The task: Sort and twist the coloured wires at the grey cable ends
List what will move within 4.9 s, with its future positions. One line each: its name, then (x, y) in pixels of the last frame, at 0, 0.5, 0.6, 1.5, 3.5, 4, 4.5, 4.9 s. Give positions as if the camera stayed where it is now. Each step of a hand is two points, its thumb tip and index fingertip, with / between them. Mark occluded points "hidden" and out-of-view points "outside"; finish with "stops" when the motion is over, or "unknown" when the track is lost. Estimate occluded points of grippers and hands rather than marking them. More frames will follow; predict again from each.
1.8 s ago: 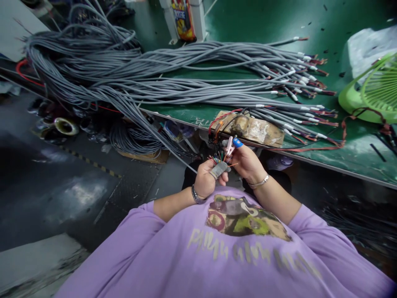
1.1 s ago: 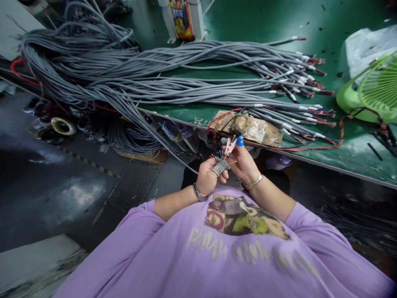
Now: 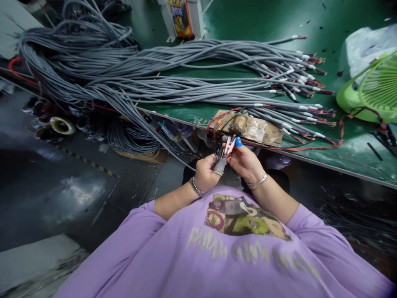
grey cable with coloured wire ends: (189, 166) (183, 161) (183, 159) (184, 162) hidden hidden hidden hidden
bunch of grey cables with coloured wire ends: hidden hidden hidden hidden hidden (194, 70) (199, 163) (173, 167)
left hand: (228, 162)/(224, 165) (217, 163)/(214, 162) (221, 160)/(213, 162) (221, 161)/(216, 162) (189, 105)/(191, 94) (195, 77)/(196, 70) (248, 190)/(251, 185) (220, 174)/(220, 178)
right hand: (234, 134)/(227, 141) (242, 131)/(227, 145) (235, 132)/(226, 143) (242, 134)/(230, 146) (317, 127)/(307, 125) unknown

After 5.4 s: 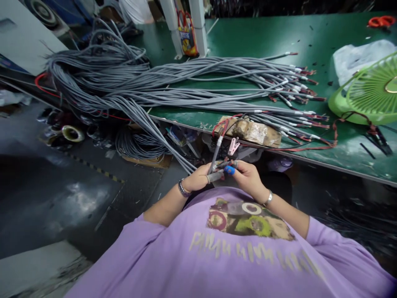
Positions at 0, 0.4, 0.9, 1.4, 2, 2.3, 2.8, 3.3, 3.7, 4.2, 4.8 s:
bunch of grey cables with coloured wire ends: (187, 166) (189, 165) (181, 157) (193, 168) (196, 159) (188, 158) (189, 169) (194, 167) stops
right hand: (226, 167)/(226, 175) (222, 173)/(223, 168) (237, 166)/(233, 164) (227, 180)/(222, 183) (237, 169)/(231, 171) (238, 168)/(228, 176) (238, 162)/(238, 161) (224, 163)/(226, 165) stops

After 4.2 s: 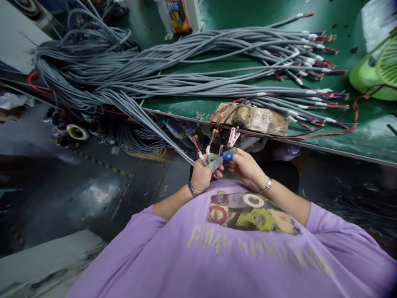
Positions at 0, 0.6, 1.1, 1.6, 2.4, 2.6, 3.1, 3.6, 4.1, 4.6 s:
bunch of grey cables with coloured wire ends: (189, 161) (189, 161) (187, 160) (188, 160) (189, 160) (188, 160) (194, 159) (193, 159) (194, 153) (195, 155)
left hand: (223, 158)/(219, 162) (224, 162)/(219, 163) (220, 156)/(218, 162) (222, 159)/(218, 168) (221, 159)/(218, 167) (220, 160)/(216, 166) (230, 165)/(221, 172) (229, 167)/(220, 175) (232, 154)/(225, 161) (231, 154)/(225, 162)
right hand: (224, 156)/(230, 157) (221, 156)/(228, 158) (222, 156)/(228, 159) (229, 157)/(225, 155) (222, 156)/(227, 159) (232, 148)/(235, 152) (232, 155)/(233, 158) (238, 141)/(239, 147) (243, 127)/(232, 142) (242, 123)/(229, 136)

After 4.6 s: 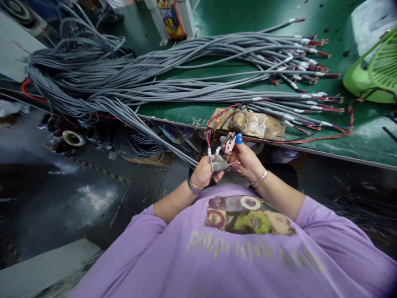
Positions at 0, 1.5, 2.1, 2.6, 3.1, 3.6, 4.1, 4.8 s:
right hand: (239, 129)/(226, 142) (240, 129)/(226, 142) (229, 155)/(227, 158) (220, 161)/(225, 164) (239, 138)/(228, 152) (237, 129)/(226, 142) (243, 127)/(226, 142) (238, 128)/(224, 143)

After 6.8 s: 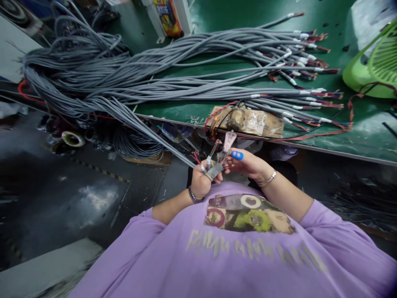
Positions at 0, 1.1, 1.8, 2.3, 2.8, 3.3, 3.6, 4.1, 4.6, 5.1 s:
left hand: (221, 164)/(219, 170) (227, 168)/(223, 176) (219, 161)/(219, 172) (222, 162)/(220, 167) (229, 156)/(224, 165) (227, 163)/(223, 173) (226, 159)/(224, 165) (226, 157)/(224, 165) (223, 159)/(223, 165) (222, 163)/(221, 168)
right hand: (231, 153)/(224, 158) (220, 161)/(223, 163) (217, 160)/(219, 161) (238, 131)/(225, 143) (235, 127)/(222, 145) (241, 125)/(223, 141) (232, 131)/(225, 144) (234, 129)/(226, 141) (238, 127)/(226, 141) (237, 139)/(228, 151)

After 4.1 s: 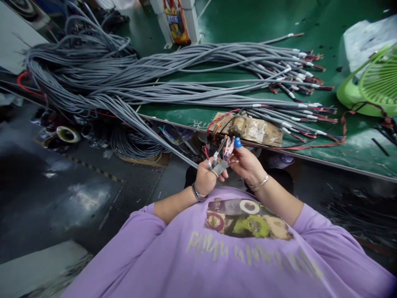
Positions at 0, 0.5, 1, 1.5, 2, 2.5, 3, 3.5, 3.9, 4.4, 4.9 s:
left hand: (227, 162)/(224, 169) (224, 163)/(223, 169) (223, 167)/(222, 173) (230, 163)/(226, 172) (226, 162)/(224, 169) (229, 168)/(223, 175) (227, 169)/(223, 178) (229, 172)/(222, 177) (229, 170)/(222, 174) (223, 164)/(220, 172) (224, 166)/(221, 172)
right hand: (236, 136)/(227, 147) (240, 133)/(227, 146) (238, 145)/(228, 156) (238, 139)/(229, 150) (237, 137)/(231, 147) (226, 163)/(226, 163) (224, 165)/(226, 165) (223, 165)/(224, 164) (221, 164)/(223, 162) (223, 162)/(229, 163) (228, 161)/(226, 158)

